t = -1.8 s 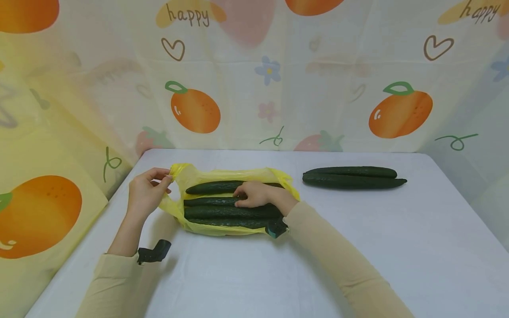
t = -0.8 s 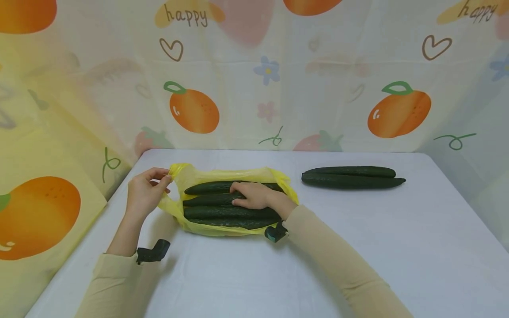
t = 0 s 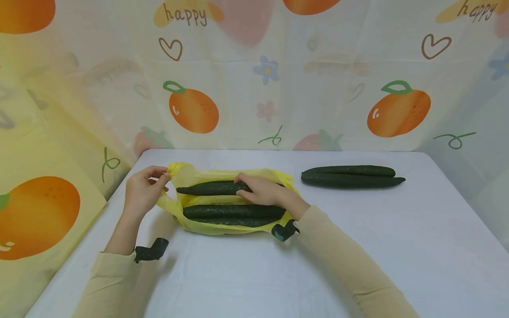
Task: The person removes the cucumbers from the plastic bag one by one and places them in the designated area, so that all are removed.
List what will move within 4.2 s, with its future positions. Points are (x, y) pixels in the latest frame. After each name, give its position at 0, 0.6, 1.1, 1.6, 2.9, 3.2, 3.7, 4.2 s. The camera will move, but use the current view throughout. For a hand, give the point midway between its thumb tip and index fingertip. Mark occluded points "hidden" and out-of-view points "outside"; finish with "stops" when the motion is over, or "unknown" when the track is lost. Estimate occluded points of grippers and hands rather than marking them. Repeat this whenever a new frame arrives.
dark green cucumber: (227, 188) (219, 183) (206, 176) (212, 176) (282, 171) (297, 172) (319, 170) (342, 167)
right hand: (230, 188) (227, 182) (219, 177) (226, 175) (286, 171) (299, 173) (319, 172) (339, 169)

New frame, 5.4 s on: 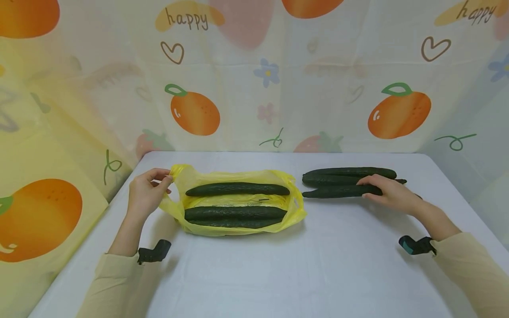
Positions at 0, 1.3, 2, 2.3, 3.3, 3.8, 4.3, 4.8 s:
right hand: (354, 191) (356, 194) (359, 193) (354, 189) (333, 173) (313, 167) (281, 170) (252, 179)

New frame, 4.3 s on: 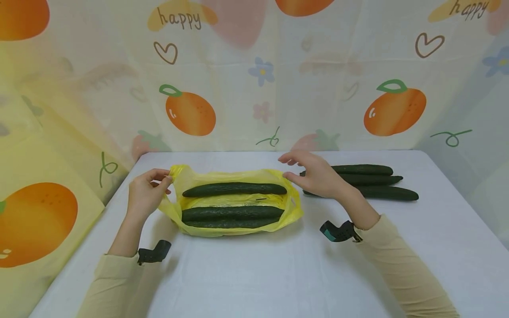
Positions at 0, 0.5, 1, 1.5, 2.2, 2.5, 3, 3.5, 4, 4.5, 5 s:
long dark green cucumber: (231, 213) (231, 213) (231, 213) (231, 213) (232, 212) (232, 212) (232, 210) (232, 204) (235, 200) (236, 198) (234, 193)
right hand: (278, 170) (248, 179) (227, 192) (223, 202) (228, 210) (228, 211) (228, 209) (228, 204) (232, 200) (234, 197) (235, 194)

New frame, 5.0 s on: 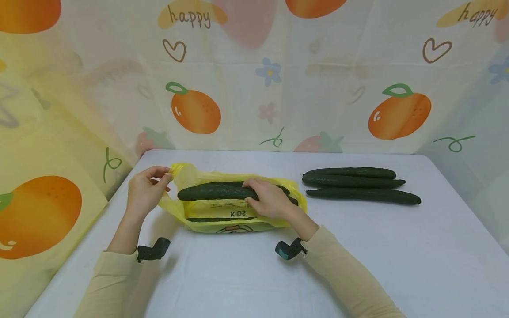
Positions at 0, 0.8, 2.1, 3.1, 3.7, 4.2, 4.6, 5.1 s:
long dark green cucumber: (238, 192) (223, 190) (277, 190) (319, 190) (344, 187) (368, 186) (372, 191) (375, 198)
right hand: (239, 193) (230, 192) (279, 192) (319, 192) (343, 190) (365, 189) (369, 194) (368, 200)

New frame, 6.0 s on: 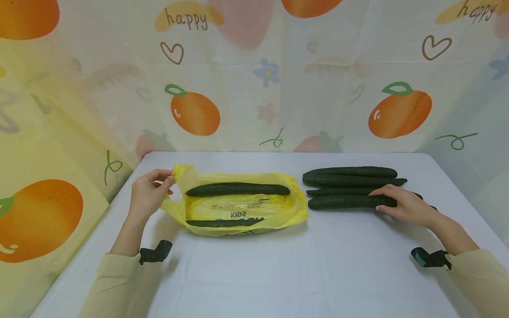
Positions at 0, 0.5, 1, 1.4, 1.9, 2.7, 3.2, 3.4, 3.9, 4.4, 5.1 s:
right hand: (368, 203) (367, 204) (368, 203) (368, 203) (364, 195) (348, 185) (325, 178) (314, 176) (286, 176) (260, 184) (240, 197)

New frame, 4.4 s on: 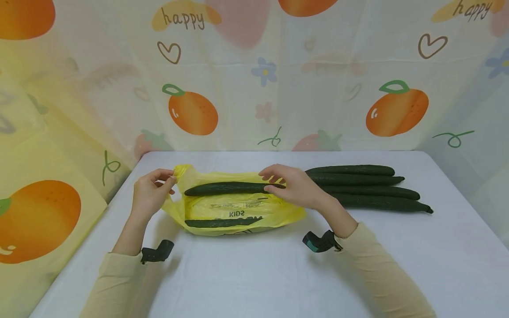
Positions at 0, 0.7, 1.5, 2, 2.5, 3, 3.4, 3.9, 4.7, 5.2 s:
dark green cucumber: (229, 223) (229, 223) (229, 223) (231, 225) (232, 226) (233, 220) (233, 216) (232, 206) (233, 202) (237, 202)
right hand: (258, 184) (238, 196) (223, 215) (222, 224) (222, 227) (221, 220) (222, 217) (221, 206) (221, 202) (226, 203)

